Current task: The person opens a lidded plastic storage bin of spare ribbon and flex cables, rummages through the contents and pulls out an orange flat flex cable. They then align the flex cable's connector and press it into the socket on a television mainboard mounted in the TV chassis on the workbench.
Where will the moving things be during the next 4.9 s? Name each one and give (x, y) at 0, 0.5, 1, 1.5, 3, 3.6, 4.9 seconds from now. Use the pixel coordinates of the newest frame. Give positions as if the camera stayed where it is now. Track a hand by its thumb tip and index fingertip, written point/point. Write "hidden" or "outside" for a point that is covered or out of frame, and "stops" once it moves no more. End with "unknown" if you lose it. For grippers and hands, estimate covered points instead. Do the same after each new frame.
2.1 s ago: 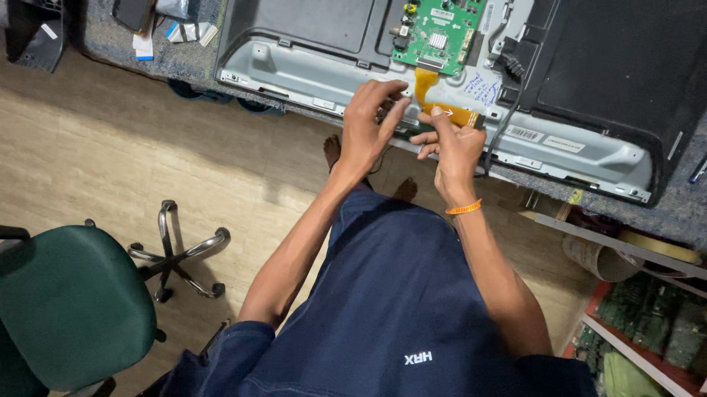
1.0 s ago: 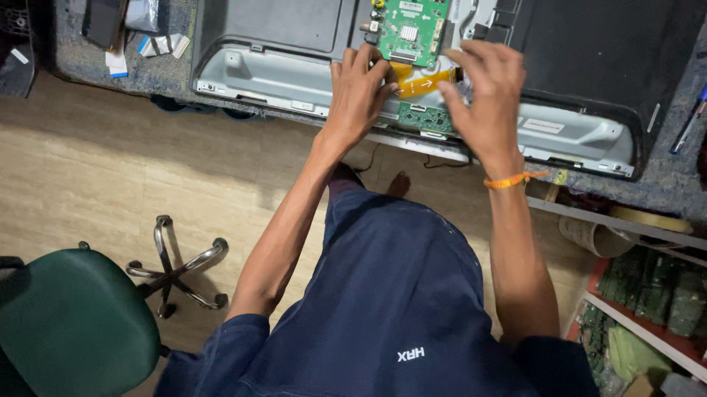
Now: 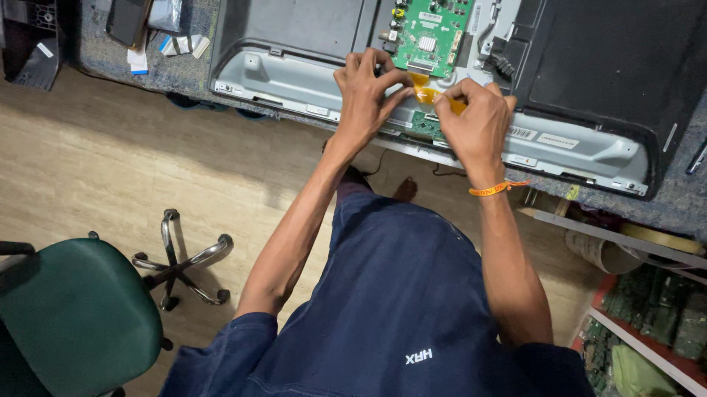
left hand: (424, 85)/(418, 71) (424, 85)/(415, 73) (419, 78)/(415, 68) (421, 95)/(408, 81) (414, 112)/(421, 89) (395, 122)/(418, 91) (415, 102)/(416, 79)
right hand: (434, 90)/(442, 91) (425, 100)/(443, 94) (417, 94)/(440, 95) (416, 100)/(439, 104) (425, 91)/(439, 95) (426, 93)/(441, 98) (422, 106)/(436, 111)

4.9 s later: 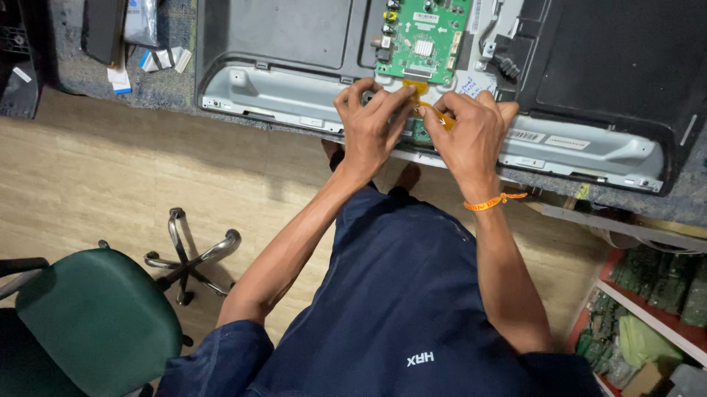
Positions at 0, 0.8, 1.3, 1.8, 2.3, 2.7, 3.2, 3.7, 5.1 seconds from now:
orange flat flex cable: (423, 106) (422, 104) (432, 107) (440, 103) (439, 105) (434, 108) (443, 105) (441, 102) (440, 98)
left hand: (413, 107)/(412, 84) (411, 102)/(419, 80) (413, 102)/(425, 85) (425, 112)/(436, 95) (431, 112)/(441, 97) (435, 108)/(438, 97) (435, 108)/(439, 96) (439, 114)/(436, 99) (439, 109)/(440, 88)
right hand: (420, 109)/(436, 114) (418, 106)/(435, 111) (465, 103)/(473, 80) (457, 100)/(479, 66) (440, 112)/(446, 102) (432, 123)/(429, 108) (464, 109)/(464, 72) (460, 106)/(457, 95) (441, 105)/(444, 97)

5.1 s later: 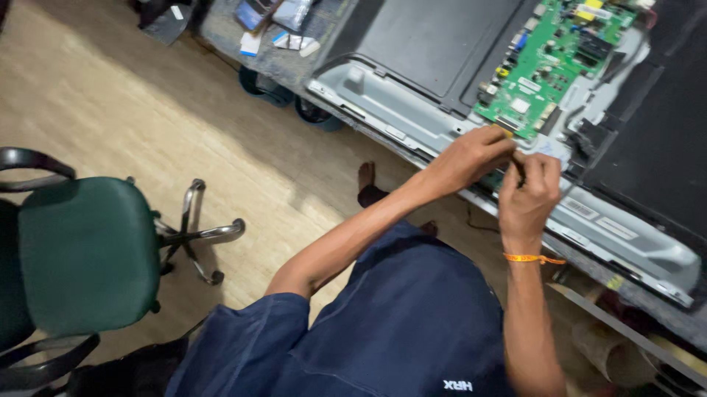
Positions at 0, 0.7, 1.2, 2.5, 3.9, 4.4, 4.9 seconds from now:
left hand: (512, 163)/(521, 144) (492, 169)/(517, 157) (502, 165)/(514, 152) (483, 169)/(507, 153) (480, 173)/(507, 158) (485, 168)/(510, 150) (478, 168)/(514, 155)
right hand: (511, 163)/(518, 156) (519, 161)/(532, 143) (518, 152)/(527, 151) (517, 149)/(515, 158) (513, 157)/(515, 153) (510, 154)/(510, 162) (547, 166)/(529, 162)

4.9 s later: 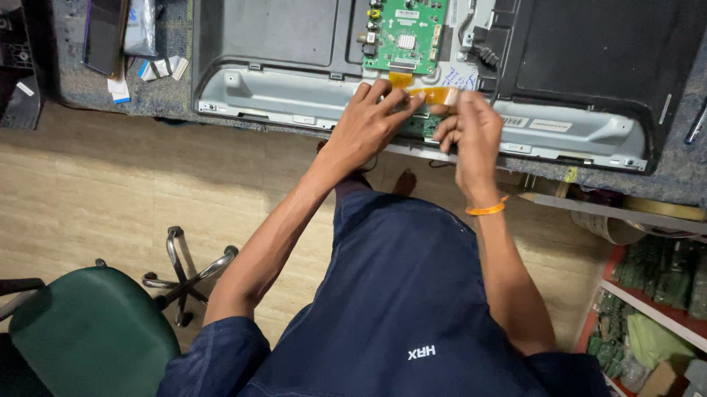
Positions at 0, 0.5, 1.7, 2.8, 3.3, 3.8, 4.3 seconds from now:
left hand: (399, 116)/(426, 89) (383, 114)/(400, 80) (393, 121)/(420, 88) stops
right hand: (458, 90)/(442, 91) (432, 93)/(436, 94) (453, 100)/(452, 91) (417, 96)/(421, 95) (436, 102)/(438, 85) (419, 90)/(424, 78) (421, 117)/(424, 89)

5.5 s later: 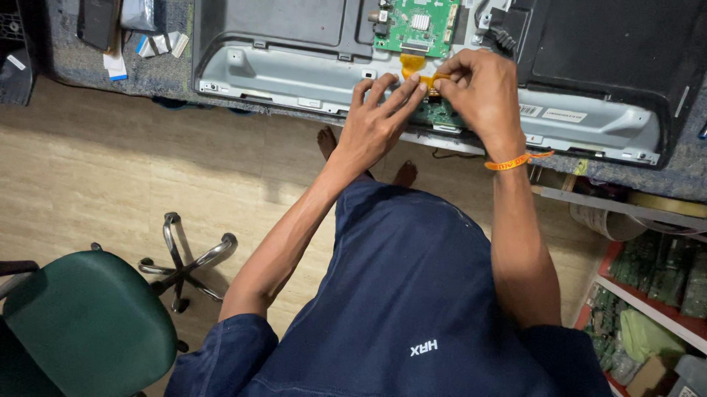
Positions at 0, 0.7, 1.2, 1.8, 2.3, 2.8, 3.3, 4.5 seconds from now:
left hand: (406, 109)/(433, 75) (404, 114)/(431, 79) (404, 112)/(431, 76) (408, 112)/(437, 77) (405, 115)/(435, 81) (406, 114)/(433, 82) (409, 115)/(437, 80) (431, 71)/(428, 65)

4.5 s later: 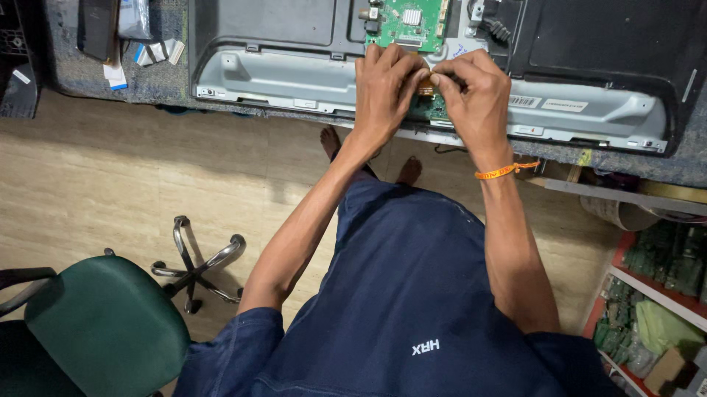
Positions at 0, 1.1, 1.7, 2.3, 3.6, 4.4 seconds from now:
left hand: (428, 67)/(425, 61) (419, 103)/(419, 83) (421, 117)/(425, 98) (423, 120)/(421, 107) (421, 118)/(418, 105) (414, 104)/(414, 85)

